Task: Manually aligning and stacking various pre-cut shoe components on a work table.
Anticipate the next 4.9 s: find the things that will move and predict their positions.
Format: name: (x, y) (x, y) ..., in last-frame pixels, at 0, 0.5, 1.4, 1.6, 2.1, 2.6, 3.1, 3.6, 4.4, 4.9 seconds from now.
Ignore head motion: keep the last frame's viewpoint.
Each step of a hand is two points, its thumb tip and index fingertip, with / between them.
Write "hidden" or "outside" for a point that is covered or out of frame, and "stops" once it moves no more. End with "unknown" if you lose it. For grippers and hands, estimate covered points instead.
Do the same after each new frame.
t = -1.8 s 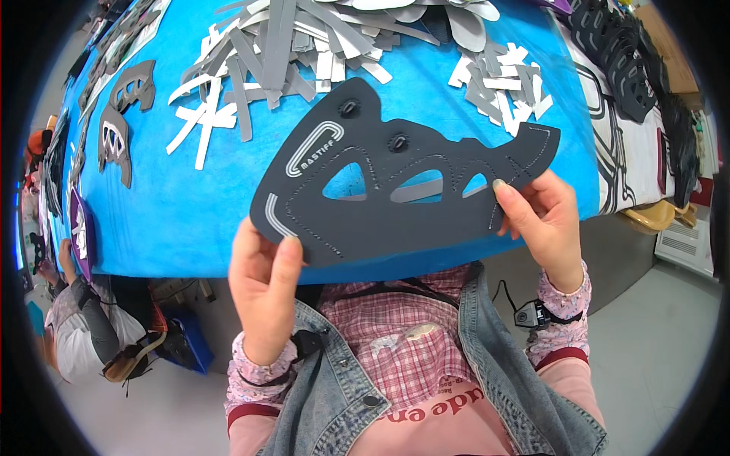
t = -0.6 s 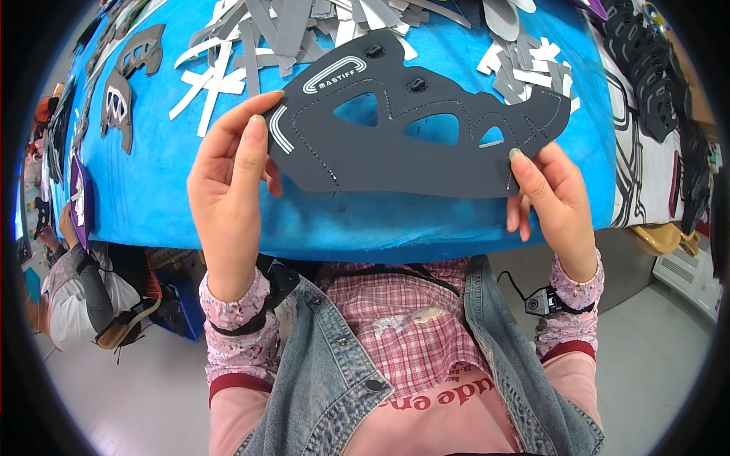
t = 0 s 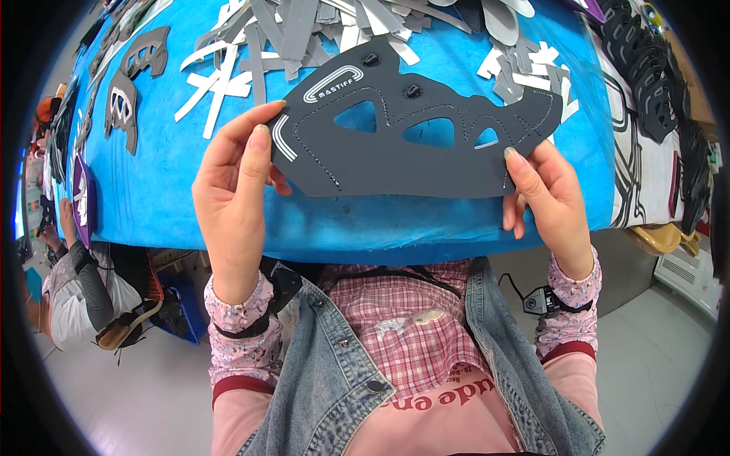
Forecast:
dark gray shoe panel with cutouts: (399, 148) (409, 199) (408, 191) stops
short gray and white strip: (486, 145) (490, 191) (488, 185) (486, 184) (486, 185) (485, 184) (484, 184) (483, 183) stops
left hand: (259, 127)/(273, 106) (318, 217)/(314, 190) stops
right hand: (508, 156)/(493, 152) (508, 199)/(509, 200) (502, 193)/(519, 206) (501, 193)/(518, 206) (499, 193)/(517, 205) (500, 192)/(518, 206) (500, 191)/(518, 205) (498, 190)/(518, 205) (497, 193)/(519, 202) (405, 269)/(388, 196)

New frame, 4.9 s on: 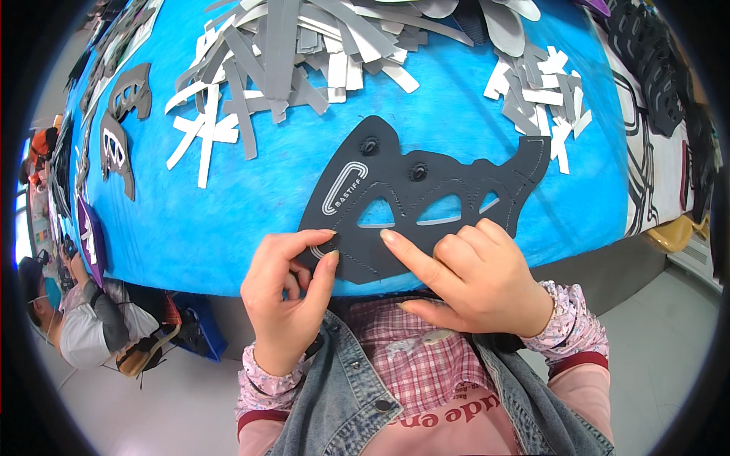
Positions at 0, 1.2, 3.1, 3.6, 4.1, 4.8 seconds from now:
dark gray shoe panel with cutouts: (411, 223) (422, 170) (406, 212) stops
long gray and white strip: (429, 222) (388, 243) (424, 253) stops
short gray and white strip: (489, 205) (297, 201) (343, 263) stops
left hand: (326, 258)/(320, 235) (422, 368)/(281, 396) (424, 328)/(466, 322) (518, 354)/(524, 323) (539, 333)/(548, 288) (447, 384)/(474, 335)
right hand: (416, 304)/(395, 240) (394, 298)/(402, 227) unknown

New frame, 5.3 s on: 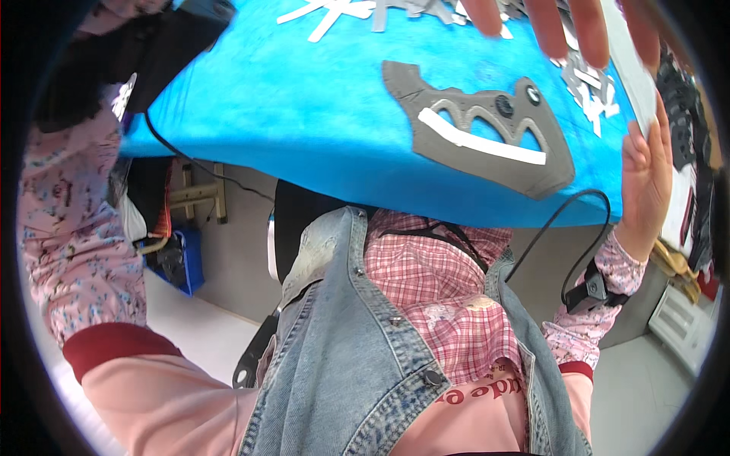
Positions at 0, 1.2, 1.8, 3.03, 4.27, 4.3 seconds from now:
white oblong fabric pad: (633, 68) (489, 148) stops
left hand: (484, 129)/(528, 68) (421, 169)/(428, 100) (416, 169)/(422, 102) (410, 156)/(410, 113) stops
right hand: (655, 129)/(645, 88) (536, 197)/(551, 146) (535, 185)/(548, 149) (543, 185)/(552, 145) (541, 187)/(547, 149) (540, 187)/(547, 149)

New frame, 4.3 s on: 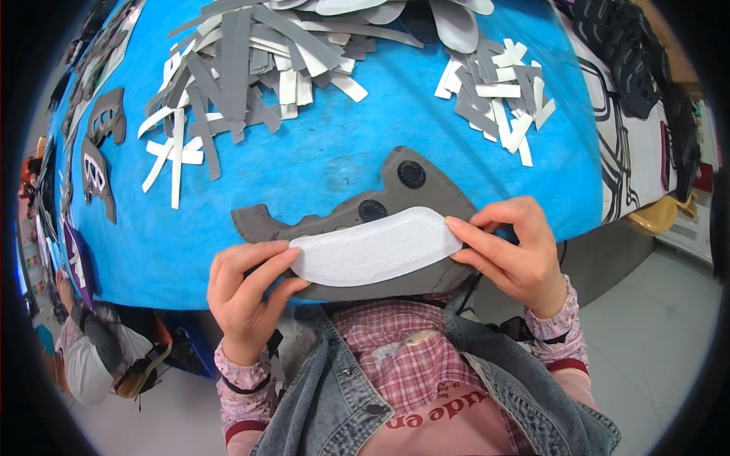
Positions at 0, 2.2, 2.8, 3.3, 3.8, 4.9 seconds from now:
dark gray shoe panel with cutouts: (365, 218) (365, 218) (365, 218) (365, 218) (365, 218) (650, 95)
white oblong fabric pad: (375, 246) (378, 248) (377, 247) (372, 233) (370, 231) hidden
left hand: (306, 282)/(286, 250) (310, 278)/(296, 249) (306, 276)/(306, 246) (385, 299)/(386, 235) (346, 296)/(359, 242) (236, 253)/(202, 201)
right hand: (459, 256)/(454, 220) (464, 255)/(458, 222) (461, 270)/(459, 224) (421, 282)/(434, 220) (409, 286)/(413, 222) (647, 101)/(645, 90)

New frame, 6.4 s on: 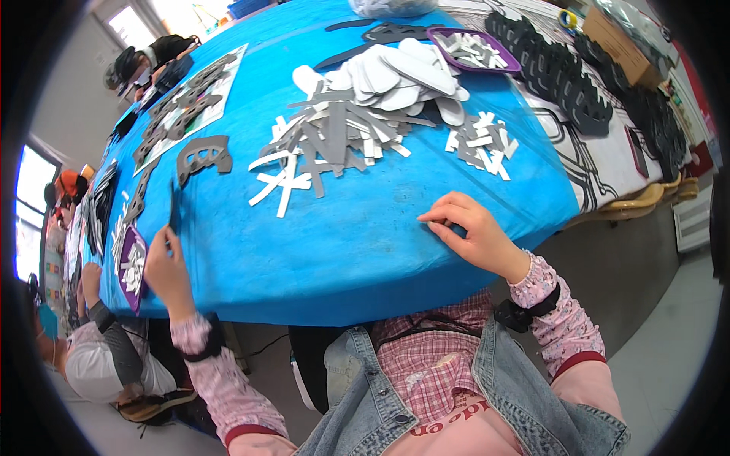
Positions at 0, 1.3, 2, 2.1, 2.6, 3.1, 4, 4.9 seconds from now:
dark gray shoe panel with cutouts: (173, 207) (408, 233) (391, 253) (392, 272) (307, 265) (292, 262) (306, 264) (322, 260)
left hand: (172, 231)/(169, 226) (365, 284)/(334, 227) (348, 288)/(343, 274) (318, 295)/(307, 280) (203, 285)/(200, 269) (190, 278)/(193, 262) (204, 266)/(195, 243) (223, 257)/(211, 232)
right hand: (435, 227)/(427, 220) (464, 247)/(479, 203) (462, 280)/(465, 251) (475, 263)/(479, 234) (477, 171)/(478, 155) (481, 165)/(481, 156) (443, 233)/(438, 213) (437, 244)/(438, 221)

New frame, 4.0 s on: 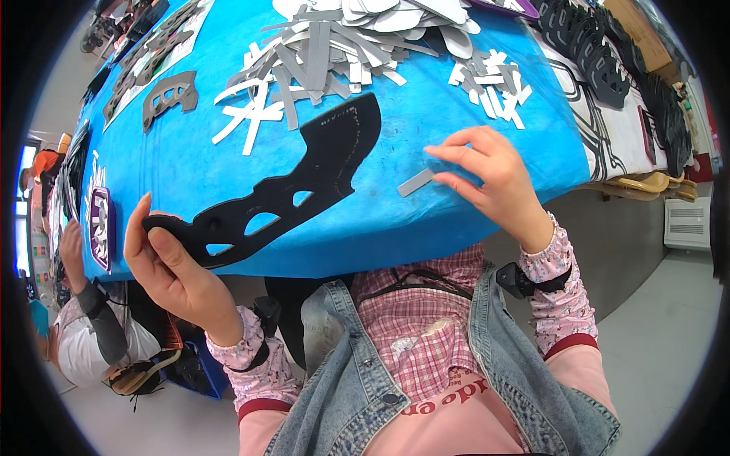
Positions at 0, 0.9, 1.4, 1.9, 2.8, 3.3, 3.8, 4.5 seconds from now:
dark gray shoe panel with cutouts: (271, 214) (291, 210) (375, 99) (373, 175) (362, 193) stops
left hand: (151, 230)/(143, 201) (167, 216)/(157, 185) (188, 229)/(140, 152) (310, 211)/(312, 200) (306, 217)/(303, 214) stops
right hand: (438, 179)/(435, 156) (432, 192)/(435, 165) (505, 143)/(515, 110) (475, 160)/(469, 142) (451, 189)/(450, 177) (446, 189)/(452, 180) (450, 191)/(452, 179) (452, 194)/(461, 185)

